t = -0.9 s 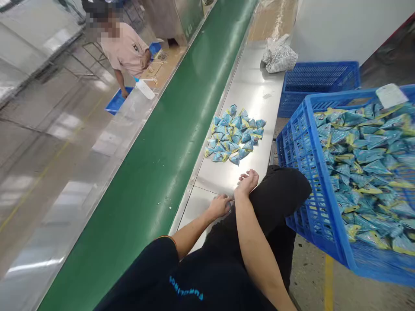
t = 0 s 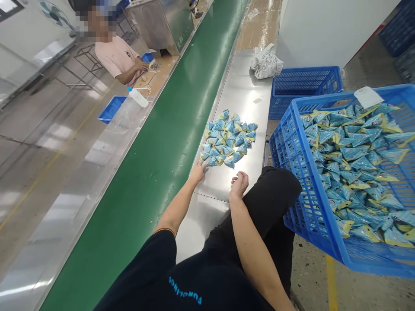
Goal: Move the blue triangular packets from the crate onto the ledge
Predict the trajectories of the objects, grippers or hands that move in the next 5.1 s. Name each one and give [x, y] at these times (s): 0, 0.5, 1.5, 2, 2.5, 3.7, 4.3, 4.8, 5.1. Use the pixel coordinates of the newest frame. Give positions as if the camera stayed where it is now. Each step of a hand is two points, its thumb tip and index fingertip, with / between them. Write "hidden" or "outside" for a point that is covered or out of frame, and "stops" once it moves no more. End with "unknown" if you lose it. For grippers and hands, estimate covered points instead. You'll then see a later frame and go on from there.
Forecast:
bunch of blue triangular packets: hidden hidden hidden hidden [365, 185] [279, 243] [261, 220] [290, 222] [284, 227]
blue triangular packet: hidden hidden hidden hidden hidden hidden [248, 224] [214, 182] [226, 173]
left hand: [205, 172]/[209, 168] [203, 166]/[198, 158] [250, 218]/[253, 200] unknown
right hand: [239, 174]/[239, 174] [236, 174]/[236, 175] [375, 180]/[381, 184] [332, 170]/[356, 166] [353, 181]/[359, 177] [289, 277]/[283, 241] [258, 228]/[268, 223] [281, 227]/[294, 225] [277, 231]/[287, 228]

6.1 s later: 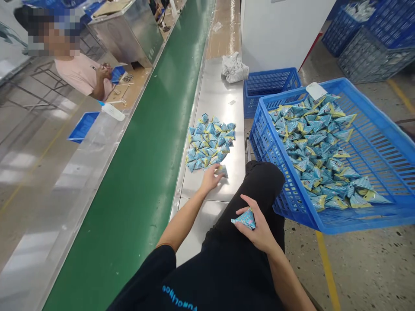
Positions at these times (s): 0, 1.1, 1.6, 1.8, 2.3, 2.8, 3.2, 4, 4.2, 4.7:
blue triangular packet: [245, 219] [230, 173] [230, 155] [229, 157] stops
bunch of blue triangular packets: hidden hidden hidden hidden hidden hidden hidden [330, 166] [351, 180] [254, 238]
left hand: [223, 173]/[221, 168] [229, 169]/[225, 165] [237, 161]/[238, 159] [236, 163]/[236, 160] [244, 192]/[243, 178] [243, 199]/[246, 182] [245, 199]/[248, 183] [245, 198]/[244, 183] [246, 199]/[243, 184] [208, 192]/[213, 179]
right hand: [236, 221]/[238, 198] [269, 219]/[267, 189] [266, 210]/[267, 192] [271, 208]/[272, 191] [365, 180]/[367, 178] [281, 159]/[297, 157] [278, 164]/[288, 161] [313, 166]/[320, 160] [334, 203]/[332, 181] [259, 267]/[242, 229]

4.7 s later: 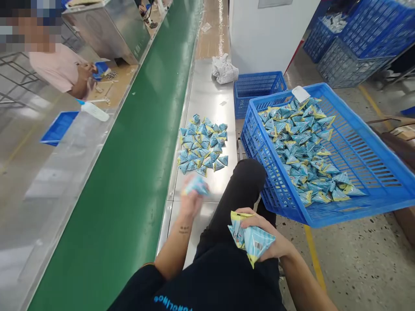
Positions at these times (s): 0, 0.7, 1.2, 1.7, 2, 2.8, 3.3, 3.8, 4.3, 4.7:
bunch of blue triangular packets: [250, 237] [242, 243] [251, 230] [233, 228] [238, 229] [240, 227] [237, 213] [251, 214] [251, 216] [239, 215]
blue triangular packet: [197, 186] [230, 145] [227, 149] hidden hidden hidden hidden hidden hidden hidden
blue triangular packet: hidden hidden hidden [226, 212] [218, 193] [208, 138] hidden hidden hidden hidden
blue triangular packet: hidden hidden hidden hidden hidden hidden [225, 208] [185, 184] [190, 175] [191, 173]
left hand: [202, 194]/[207, 181] [234, 153]/[234, 148] [229, 150]/[229, 147] [224, 220]/[233, 211] [213, 193]/[217, 184] [212, 141]/[210, 135] [227, 227]/[225, 202] [197, 191]/[192, 183] [196, 181]/[187, 172] [200, 201]/[198, 192]
right hand: [255, 265]/[238, 229] [241, 260]/[232, 235] [254, 253]/[244, 222] [234, 254]/[226, 219] [234, 246]/[232, 214] [238, 245]/[233, 215] [231, 220]/[236, 198] [242, 214]/[249, 198] [242, 213]/[250, 198] [226, 220]/[232, 200]

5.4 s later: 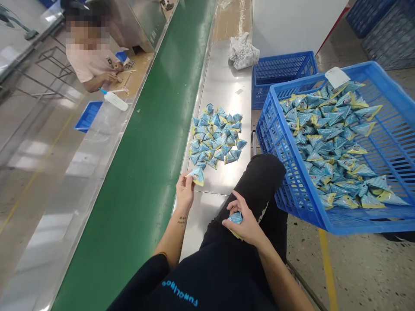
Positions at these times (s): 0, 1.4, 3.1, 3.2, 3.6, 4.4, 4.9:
blue triangular packet: [236, 221] [225, 176] hidden hidden hidden hidden hidden
bunch of blue triangular packets: hidden hidden hidden [322, 171] [382, 174] [260, 236] [260, 232]
blue triangular packet: hidden hidden hidden hidden hidden [203, 179] [214, 175]
right hand: [223, 221]/[228, 193] [253, 216]/[247, 199] [308, 167]/[320, 165] [313, 169]/[320, 166] [364, 176]/[367, 167] [267, 255]/[260, 228] [267, 249]/[264, 226]

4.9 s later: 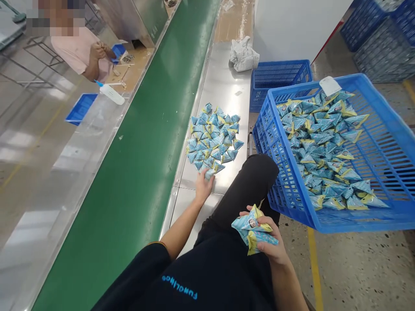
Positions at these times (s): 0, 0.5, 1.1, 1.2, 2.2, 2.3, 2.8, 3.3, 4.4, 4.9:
bunch of blue triangular packets: [254, 229] [254, 226] [241, 243] [244, 243] [237, 245] [239, 244] [250, 222] hidden hidden hidden
blue triangular packet: [210, 174] [216, 168] stops
blue triangular packet: hidden hidden [225, 209] [201, 165] [199, 140] [199, 142] hidden hidden hidden hidden
blue triangular packet: hidden hidden hidden hidden hidden hidden [240, 214] [205, 147] hidden hidden
blue triangular packet: hidden hidden hidden hidden hidden hidden hidden [260, 232] [225, 154] [211, 136]
left hand: [214, 177]/[211, 170] [217, 165]/[218, 160] [220, 204]/[223, 195] [206, 172]/[205, 168] [201, 142]/[201, 140] [200, 142]/[200, 139] [237, 230]/[245, 208] [204, 149]/[198, 141] [217, 152]/[214, 145] [216, 136]/[212, 132]
right hand: [260, 245]/[257, 224] [258, 238]/[254, 217] [252, 251]/[238, 208] [256, 252]/[242, 208] [243, 258]/[226, 228] [245, 257]/[228, 227] [256, 231]/[250, 200] [257, 233]/[251, 204] [269, 205]/[258, 195] [265, 203]/[258, 198]

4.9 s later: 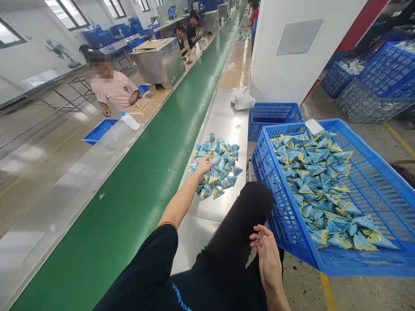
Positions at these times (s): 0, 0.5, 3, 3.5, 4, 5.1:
bunch of blue triangular packets: hidden hidden outside outside [261, 305] [264, 258]
blue triangular packet: hidden hidden [208, 258] [197, 183] [200, 173] hidden
left hand: [218, 161]/[214, 157] [235, 221]/[239, 207] [207, 256]/[215, 251] [196, 178]/[197, 175] [209, 173]/[209, 169] [209, 144]/[205, 142]
right hand: [264, 232]/[256, 226] [359, 214]/[356, 212] outside outside outside/[270, 287] [255, 255]/[259, 244]

